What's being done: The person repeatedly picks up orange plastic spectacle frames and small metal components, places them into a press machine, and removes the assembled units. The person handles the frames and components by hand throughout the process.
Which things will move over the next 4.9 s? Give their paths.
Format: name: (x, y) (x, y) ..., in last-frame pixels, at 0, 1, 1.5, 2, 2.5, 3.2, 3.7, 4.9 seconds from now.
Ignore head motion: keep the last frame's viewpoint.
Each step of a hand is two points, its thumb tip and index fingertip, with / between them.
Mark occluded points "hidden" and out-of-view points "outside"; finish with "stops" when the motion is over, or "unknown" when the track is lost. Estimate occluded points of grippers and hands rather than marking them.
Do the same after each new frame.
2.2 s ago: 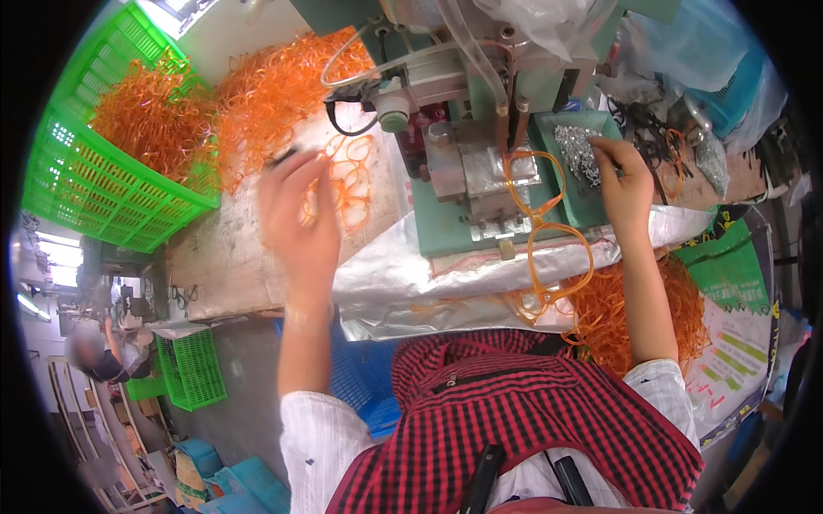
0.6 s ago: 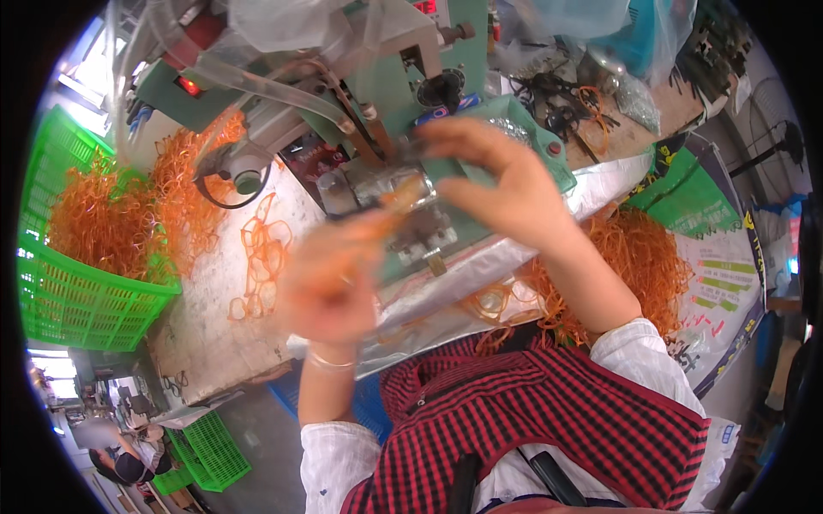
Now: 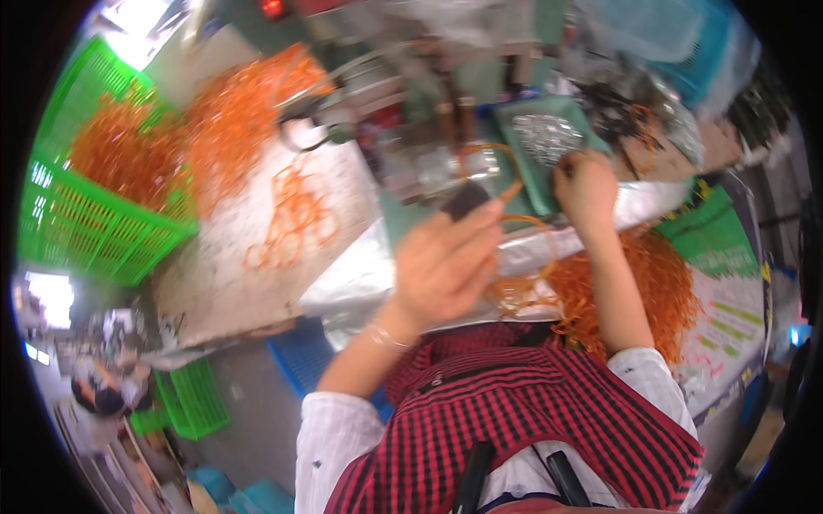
orange spectacle frame: (507, 209) (489, 218) (489, 218) hidden hidden hidden hidden hidden
orange spectacle frame: hidden hidden (306, 189) (317, 121) (474, 210) (504, 210) (497, 217) (497, 217)
left hand: (481, 251)/(490, 235) (282, 197)/(284, 193) (301, 194)/(300, 194) (291, 133)/(276, 119) (454, 225)/(445, 220) (487, 220)/(491, 218) (259, 243)/(252, 235) (274, 183)/(270, 175)
right hand: (559, 168)/(566, 169) (597, 176)/(595, 165) (470, 144)/(478, 95) (454, 144)/(461, 92) (511, 164)/(495, 126) (567, 190)/(569, 180) (579, 165)/(579, 156) (468, 143)/(471, 96)

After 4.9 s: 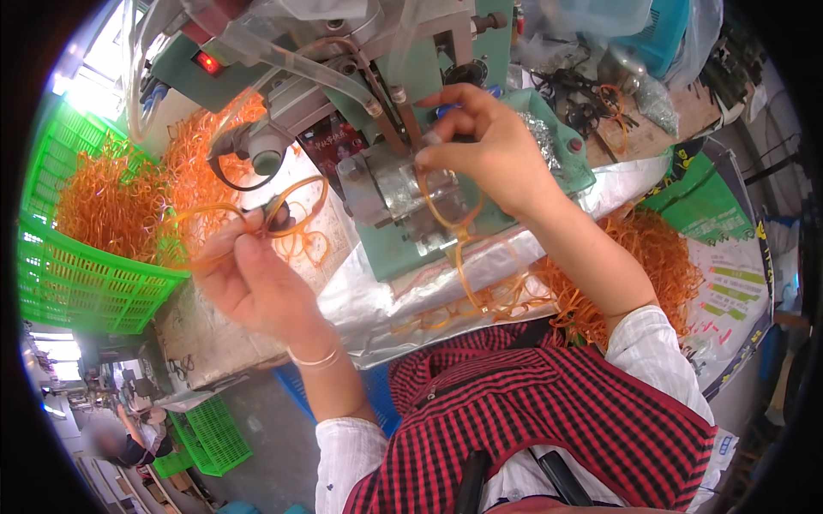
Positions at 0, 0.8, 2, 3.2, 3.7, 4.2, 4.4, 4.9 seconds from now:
orange spectacle frame: (255, 221) (461, 221) (496, 218) hidden hidden hidden hidden hidden
orange spectacle frame: hidden hidden (272, 222) (426, 225) (463, 226) (453, 223) (447, 222) (252, 185)
left hand: (244, 231)/(239, 223) (454, 235)/(459, 238) (273, 223)/(274, 217) (399, 239)/(405, 235) (454, 243)/(461, 244) (446, 244)/(452, 244) (433, 251)/(427, 247) (229, 210)/(221, 203)
right hand: (426, 158)/(423, 108) (542, 178)/(544, 170) (590, 185)/(591, 175) (483, 158)/(470, 106) (531, 176)/(537, 171) (551, 163)/(551, 153) (542, 175)/(539, 162) (413, 168)/(427, 124)

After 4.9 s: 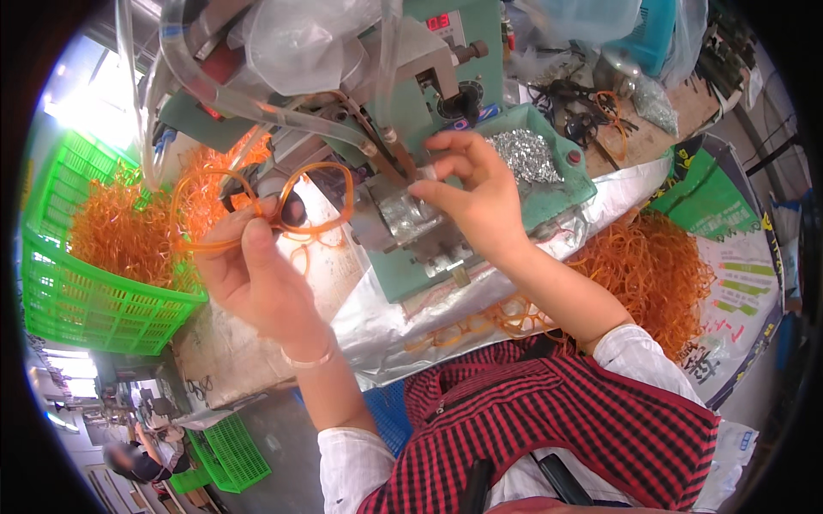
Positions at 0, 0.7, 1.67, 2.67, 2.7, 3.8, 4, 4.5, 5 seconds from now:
orange spectacle frame: (267, 213) (306, 191) (464, 239) (481, 247) (481, 247) hidden hidden hidden hidden
orange spectacle frame: hidden hidden hidden (247, 255) (250, 270) (337, 236) (469, 242) (464, 250) (464, 250)
orange spectacle frame: hidden hidden hidden hidden hidden hidden (300, 277) (300, 277) (262, 245)
left hand: (248, 241)/(241, 235) (294, 227)/(269, 226) (460, 257)/(465, 256) (260, 263)/(258, 258) (263, 278)/(261, 275) (338, 248)/(336, 242) (453, 262)/(459, 262) (364, 277)/(356, 273) (244, 252)/(247, 253)
right hand: (420, 193)/(430, 149) (435, 191)/(433, 147) (546, 164)/(548, 152) (597, 201)/(595, 190) (602, 205)/(600, 195) (454, 194)/(445, 141) (546, 149)/(548, 120) (540, 175)/(541, 172) (547, 166)/(544, 159)

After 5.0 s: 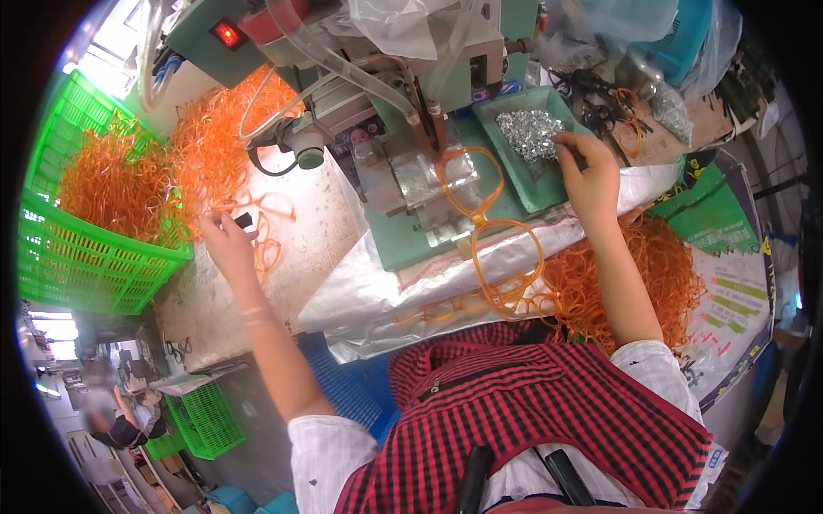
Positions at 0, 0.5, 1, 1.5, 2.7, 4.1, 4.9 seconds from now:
orange spectacle frame: (252, 204) (255, 213) (259, 227) (449, 250) (473, 222) hidden hidden
orange spectacle frame: hidden hidden hidden (270, 248) (257, 242) (268, 144) (481, 217)
left hand: (233, 211)/(235, 212) (281, 174)/(274, 154) (248, 223)/(266, 192) (434, 228)/(478, 229) (264, 250)/(261, 246) (250, 158)/(234, 159) (288, 218)/(282, 227)
right hand: (560, 150)/(558, 142) (552, 178)/(546, 164) (448, 151)/(447, 107) (501, 159)/(486, 119) (548, 161)/(548, 151) (434, 156)/(435, 103) (551, 164)/(553, 162)

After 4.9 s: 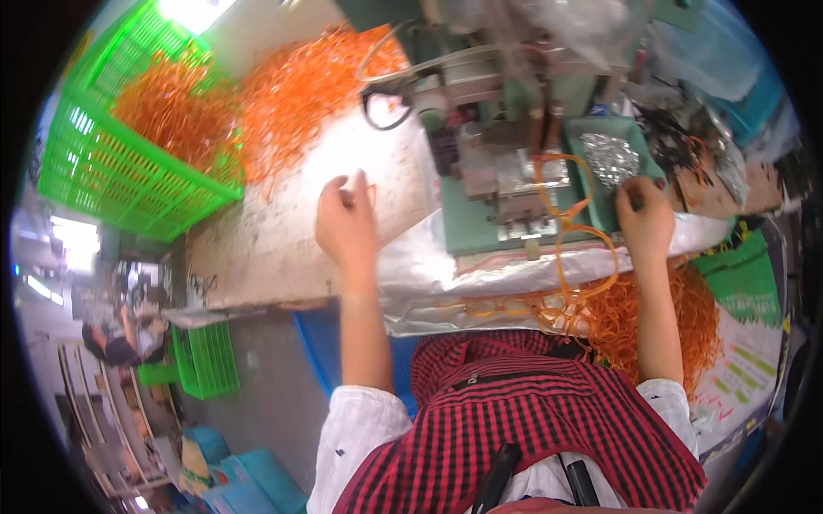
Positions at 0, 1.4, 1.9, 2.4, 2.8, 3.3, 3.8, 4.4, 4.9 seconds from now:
orange spectacle frame: hidden (342, 182) (418, 109) (563, 218) (568, 224) (568, 224) (568, 224) (568, 224) hidden
orange spectacle frame: hidden hidden hidden hidden hidden hidden hidden (387, 140) (570, 221)
left hand: (361, 179)/(351, 188) (331, 158)/(349, 170) (398, 106)/(394, 85) (556, 235)/(571, 226) (489, 250)/(491, 233) (304, 170)/(305, 164) (351, 154)/(347, 153) (351, 147)/(351, 131) (547, 232)/(558, 238)
right hand: (622, 191)/(623, 190) (551, 150)/(561, 110) (559, 179)/(561, 115) (640, 185)/(634, 168) (620, 192)/(621, 188) (617, 180)/(615, 169) (662, 228)/(662, 215) (545, 148)/(544, 106) (640, 182)/(643, 161)

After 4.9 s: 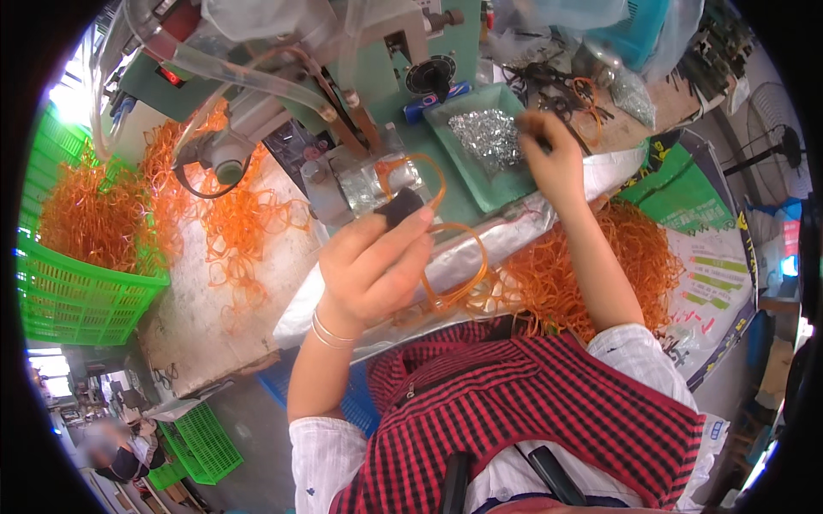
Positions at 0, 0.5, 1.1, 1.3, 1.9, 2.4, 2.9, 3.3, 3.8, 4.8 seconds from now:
orange spectacle frame: hidden hidden hidden (256, 242) (265, 240) (329, 215) (434, 221) (429, 224) (429, 224) hidden
left hand: (419, 237)/(423, 242) (335, 207)/(276, 194) (282, 196)/(272, 208) (262, 246)/(251, 237) (259, 238)/(258, 233) (326, 240)/(321, 228) (421, 241)/(430, 237) (316, 195)/(263, 181) (239, 243)/(241, 233) (237, 193)/(224, 175)
right hand: (522, 146)/(520, 124) (517, 156)/(518, 153) (491, 142)/(486, 130) (560, 173)/(559, 161) (399, 156)/(398, 109) (421, 183)/(408, 122) (500, 166)/(497, 156) (502, 143)/(500, 133) (497, 164)/(501, 162) (385, 159)/(384, 109)

